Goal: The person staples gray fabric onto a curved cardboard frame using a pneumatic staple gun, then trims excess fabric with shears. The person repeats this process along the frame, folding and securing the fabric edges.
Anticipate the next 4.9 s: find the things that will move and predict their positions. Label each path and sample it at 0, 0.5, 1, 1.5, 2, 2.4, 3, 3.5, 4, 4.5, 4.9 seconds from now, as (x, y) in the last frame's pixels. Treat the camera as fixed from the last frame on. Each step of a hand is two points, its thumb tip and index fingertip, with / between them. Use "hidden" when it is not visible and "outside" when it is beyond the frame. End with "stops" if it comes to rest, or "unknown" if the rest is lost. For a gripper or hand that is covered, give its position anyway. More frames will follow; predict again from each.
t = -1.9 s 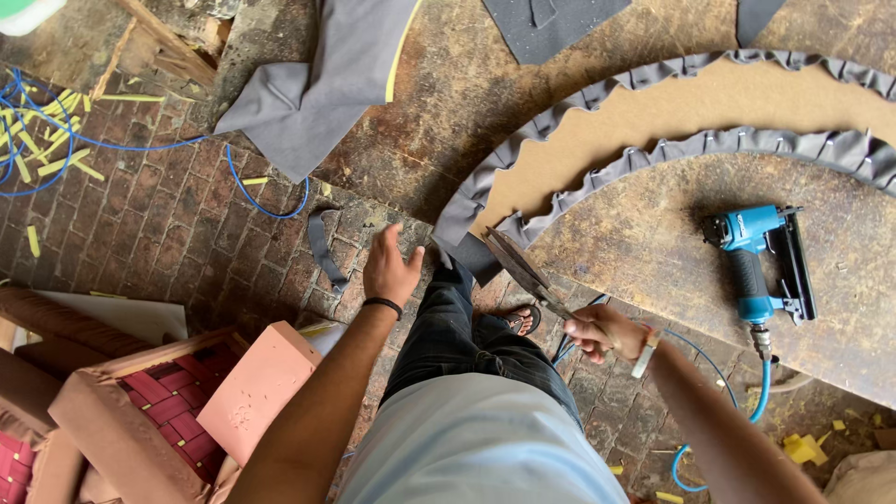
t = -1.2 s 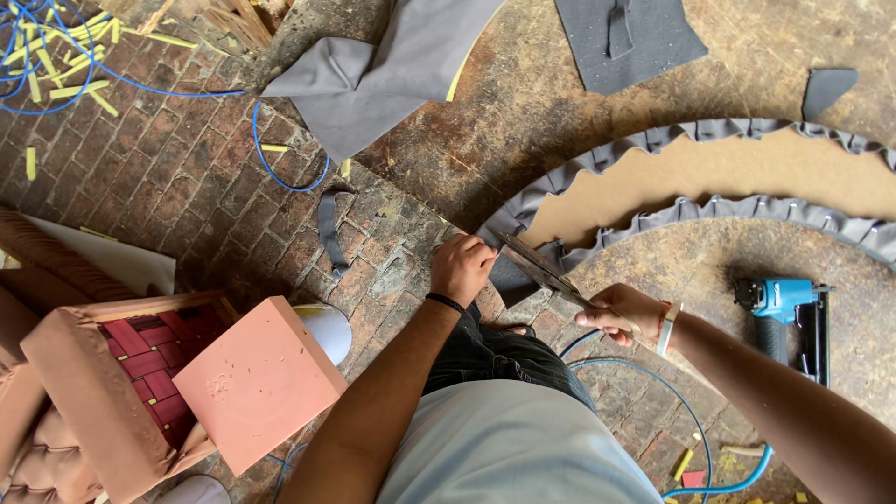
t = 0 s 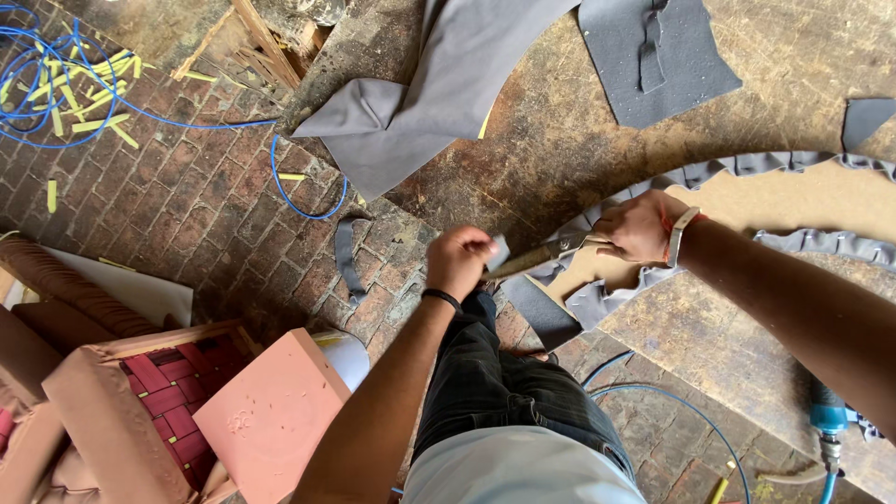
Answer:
curved cardboard frame with gray fabric: (770, 199) (770, 199) (830, 219) (851, 274) (652, 263) (686, 365) (711, 299) (766, 286) (751, 277) (757, 288) (739, 297)
metal shears: (553, 249) (562, 108) (749, 55) stops
blue pneumatic staple gun: (826, 406) (826, 406) (826, 406) (826, 406) (826, 406) (826, 406) (826, 406) (826, 406) (826, 406) (826, 406) (840, 391)
small gray fabric scrap: (497, 252) (453, 204) (460, 232) (460, 232) (460, 232) (460, 232) hidden hidden hidden hidden hidden
left hand: (491, 245)/(486, 245) (490, 241)/(477, 223) (620, 295)/(603, 300) (622, 456)/(608, 430) (804, 416)/(791, 357) (851, 349)/(797, 316) outside outside outside outside outside
right hand: (600, 252)/(615, 236) (544, 180)/(554, 177) (666, 333)/(652, 332) (724, 448)/(748, 477) (843, 440)/(876, 407) outside outside outside outside outside (788, 376)/(851, 375)

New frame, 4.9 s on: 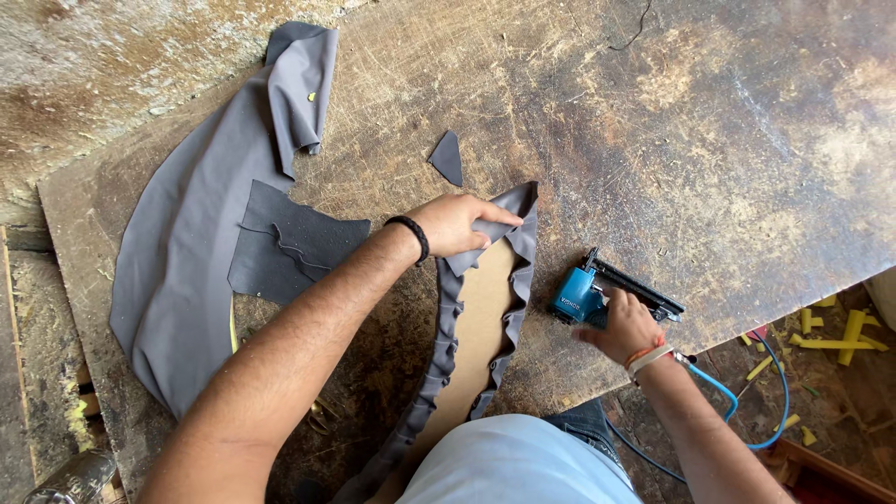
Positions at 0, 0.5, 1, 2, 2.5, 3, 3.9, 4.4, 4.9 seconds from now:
curved cardboard frame with gray fabric: (469, 371) (468, 379) (467, 387) (458, 362) (450, 377) (457, 382) (459, 383) (456, 391) (451, 385)
blue pneumatic staple gun: (613, 301) (610, 295) (565, 271) (600, 274) (600, 274) (600, 274) (602, 293) (528, 303) (585, 295)
left hand: (481, 244)/(524, 223) (492, 259)/(533, 218) (494, 263)/(527, 229) (460, 223)/(479, 201) (461, 227)/(466, 220) (476, 224)/(486, 220) (482, 252)/(475, 211) (491, 262)/(479, 210) (473, 264)/(469, 211)
right hand: (579, 332)/(607, 285) (588, 322)/(600, 325) (545, 295)/(559, 305) (472, 242)/(469, 218) (467, 264)/(488, 226) (472, 256)/(472, 248) (593, 313)/(596, 302) (518, 318)/(528, 320) (569, 307)/(574, 304)

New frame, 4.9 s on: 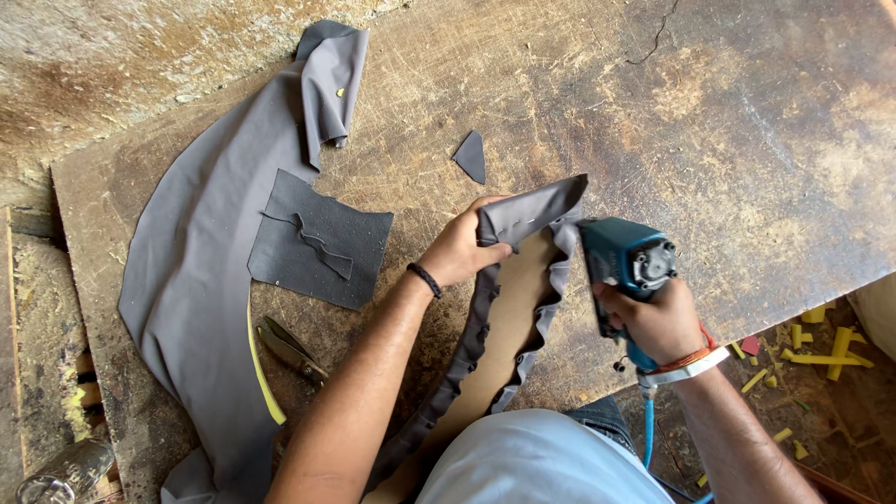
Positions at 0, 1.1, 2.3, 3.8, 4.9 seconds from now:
curved cardboard frame with gray fabric: (487, 371) (558, 315) (556, 330) (541, 364) (529, 369)
blue pneumatic staple gun: (627, 280) (654, 277) (654, 277) (667, 273) (632, 277)
left hand: (511, 253)/(507, 202) (588, 201)/(598, 210) (604, 228)/(596, 246) (595, 213)/(591, 220) (550, 257)/(563, 210)
right hand: (605, 296)/(607, 294) (568, 228)/(567, 239) (602, 246)/(579, 248) (635, 302)/(640, 293) (614, 310)/(624, 307)

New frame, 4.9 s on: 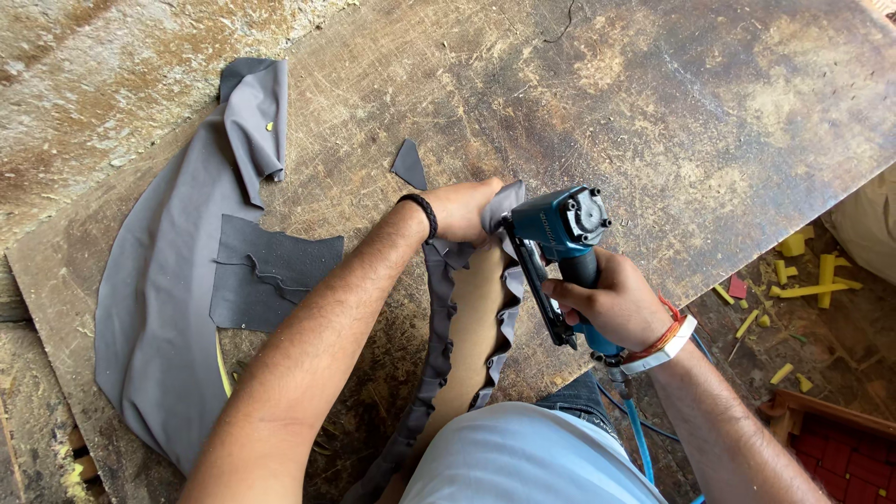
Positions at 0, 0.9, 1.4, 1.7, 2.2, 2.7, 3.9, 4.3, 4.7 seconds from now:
curved cardboard frame with gray fabric: (465, 367) (446, 367) (446, 367) (446, 367) (446, 367) (446, 367) (446, 367) (430, 380) (429, 348)
blue pneumatic staple gun: (560, 255) (587, 223) (580, 239) stops
left hand: (489, 248)/(496, 198) (468, 287)/(466, 273) (550, 333)/(554, 324) (648, 361)/(650, 351) (791, 366)/(781, 356) (777, 357)/(765, 347) (416, 397)/(409, 382) (433, 352)/(394, 328) (434, 335)/(401, 301)
right hand: (549, 291)/(560, 286) (582, 256)/(571, 222) (658, 369)/(655, 356) (743, 411)/(743, 397) (842, 428)/(832, 412) (852, 414)/(839, 397) (519, 368)/(517, 329) (487, 312)/(502, 260) (437, 276)/(445, 246)

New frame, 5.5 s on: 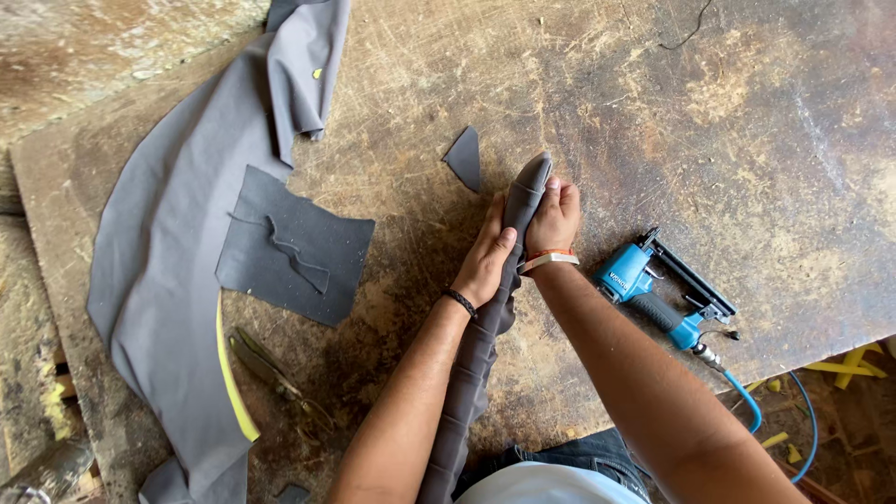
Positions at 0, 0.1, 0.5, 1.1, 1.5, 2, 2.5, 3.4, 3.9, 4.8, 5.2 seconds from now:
curved cardboard frame with gray fabric: (476, 343) (480, 337) (473, 336) (471, 353) (466, 351) (465, 347) (473, 348) (460, 351) (460, 352) (460, 353) (476, 300)
blue pneumatic staple gun: (661, 291) (661, 291) (661, 291) (625, 267) (554, 214) (551, 239) (612, 258) (606, 249) (551, 271) (560, 270) (608, 268)
left hand: (517, 230)/(498, 188) (521, 227)/(500, 184) (499, 228)/(470, 182) (495, 230)/(465, 177) (498, 236)/(466, 177) (503, 261)/(473, 178) (537, 236)/(503, 189) (482, 272)/(449, 221) (484, 277)/(452, 222) (482, 295)/(459, 220) (493, 236)/(461, 179)
right hand: (557, 179)/(545, 188) (554, 179)/(544, 189) (519, 210)/(524, 212) (612, 287)/(627, 257) (555, 238)/(586, 236) (552, 266)/(586, 261) (553, 253)/(543, 254) (556, 275)/(590, 238) (545, 289)/(554, 263) (554, 289)/(570, 271) (525, 257)/(513, 256)

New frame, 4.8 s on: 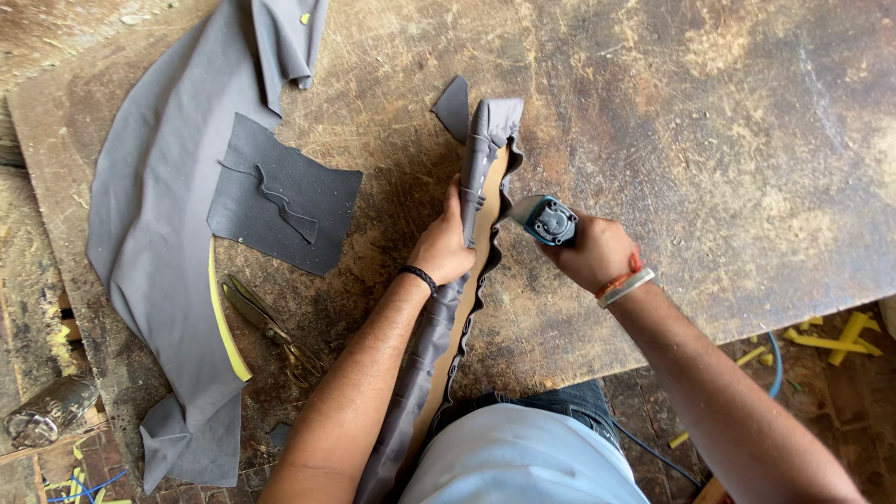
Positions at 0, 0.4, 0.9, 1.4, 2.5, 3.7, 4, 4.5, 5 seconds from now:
curved cardboard frame with gray fabric: (448, 308) (467, 256) (471, 268) (460, 270) (462, 277) (468, 250) (455, 242) (441, 265) (441, 285)
blue pneumatic staple gun: (549, 224) (599, 224) (599, 224) (589, 220) (527, 235) (581, 229) (581, 229) (549, 217) (484, 272)
left hand: (470, 248)/(448, 170) (483, 189)/(451, 127) (500, 220)/(474, 175) (467, 230)/(433, 179) (479, 261)/(446, 180) (452, 246)/(444, 220) (458, 274)/(426, 226) (439, 271)/(409, 221) (443, 286)/(409, 221)
right hand: (542, 244)/(560, 227) (515, 211)/(504, 211) (525, 177)/(517, 185) (548, 260)/(590, 214) (535, 265)/(553, 259) (496, 228)/(487, 236) (469, 222)/(473, 225) (546, 244)/(566, 212) (483, 293)/(511, 287)

